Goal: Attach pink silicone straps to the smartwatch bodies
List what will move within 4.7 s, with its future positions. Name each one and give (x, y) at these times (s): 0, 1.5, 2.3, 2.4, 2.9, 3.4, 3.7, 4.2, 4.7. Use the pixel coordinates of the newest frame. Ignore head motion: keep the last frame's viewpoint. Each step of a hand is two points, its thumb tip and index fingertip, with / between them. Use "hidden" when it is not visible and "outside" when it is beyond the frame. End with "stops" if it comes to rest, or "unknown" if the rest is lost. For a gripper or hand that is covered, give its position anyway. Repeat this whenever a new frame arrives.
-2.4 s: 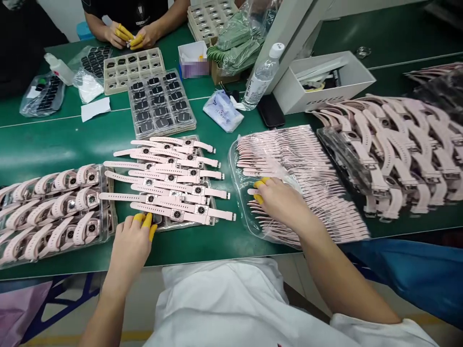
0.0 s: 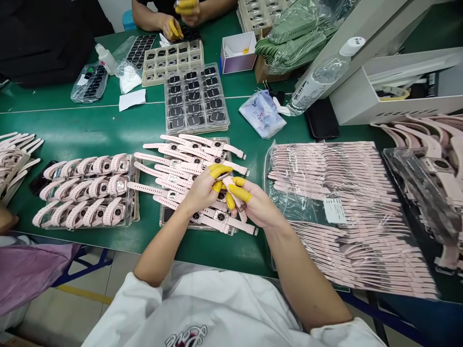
smartwatch body: (221, 186) (227, 185) (227, 180) (227, 181) (227, 180) (213, 171) (164, 157) (223, 176) (225, 179)
pink silicone strap: (234, 195) (238, 188) (235, 183) (235, 184) (235, 183) (240, 200) (231, 196) (225, 200) (230, 201)
left hand: (220, 182)/(231, 171) (229, 188)/(237, 179) (228, 185)/(237, 175) (227, 185)/(237, 176) (225, 183)/(238, 177) (221, 173)/(217, 167) (173, 152)/(173, 152) (219, 183)/(236, 169) (220, 181)/(237, 169)
right hand: (227, 185)/(225, 189) (236, 179)/(238, 179) (233, 179)/(236, 179) (233, 180)/(235, 179) (233, 180)/(236, 180) (230, 179)/(226, 193) (229, 183)/(229, 196) (227, 187)/(227, 192) (229, 181)/(230, 189)

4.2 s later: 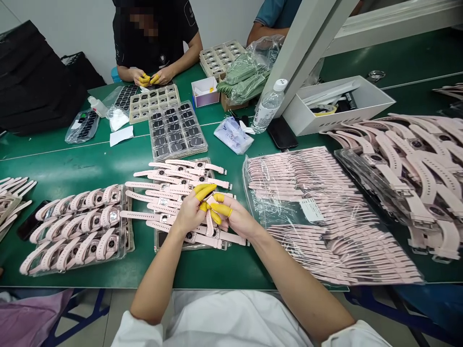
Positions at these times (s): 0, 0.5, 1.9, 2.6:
smartwatch body: (207, 195) (209, 197) (199, 185) (158, 246)
pink silicone strap: (211, 217) (216, 217) (211, 188) (173, 245)
left hand: (205, 201)/(217, 187) (205, 200)/(218, 187) (198, 189)/(191, 175) (149, 242)/(153, 241)
right hand: (210, 204)/(212, 209) (212, 199)/(215, 206) (212, 194)/(208, 188) (188, 247)/(189, 249)

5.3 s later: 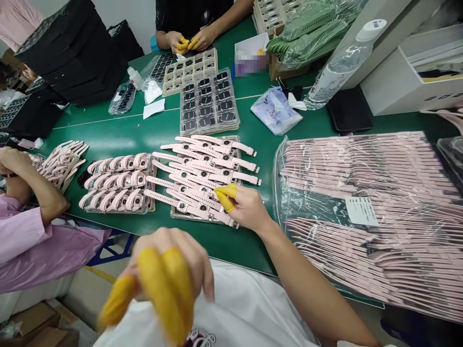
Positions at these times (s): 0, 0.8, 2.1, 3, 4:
clear tray of pink-strapped watches: (204, 177) (204, 177) (206, 179) (210, 187) (210, 187)
left hand: (148, 224)/(174, 250) (193, 228)/(192, 221) (191, 204)/(185, 178) (193, 216)/(188, 197) (194, 217)/(189, 201)
right hand: (219, 194)/(213, 194) (269, 159)/(259, 164) (286, 144)/(282, 148) (284, 158)/(281, 153) (252, 164)/(256, 160)

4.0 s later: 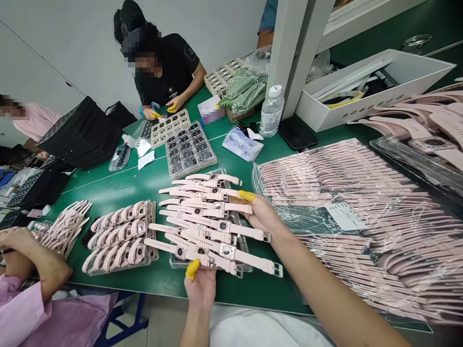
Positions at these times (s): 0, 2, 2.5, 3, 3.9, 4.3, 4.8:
clear tray of pink-strapped watches: (205, 224) hidden hidden outside outside stops
left hand: (198, 259)/(190, 241) (246, 297)/(254, 280) (247, 286)/(252, 268) (245, 283)/(253, 268) (243, 280)/(251, 268) (241, 279)/(253, 272) (239, 280)/(247, 272)

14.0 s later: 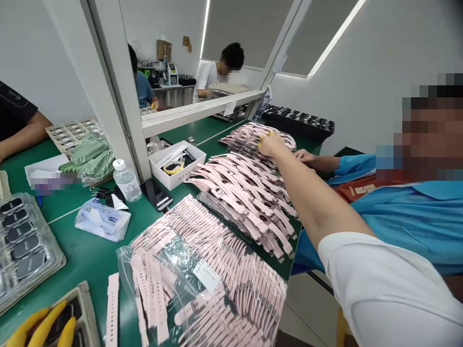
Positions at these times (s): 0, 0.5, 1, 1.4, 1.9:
pink perforated strap: (112, 310) (112, 310) (112, 310) (112, 310) (113, 321)
pink strap with metal end: hidden (264, 130) (219, 168) (123, 328) outside
right hand: (258, 144)/(261, 144) (257, 133)/(264, 131) (217, 169)/(204, 162) outside/(118, 319) unknown

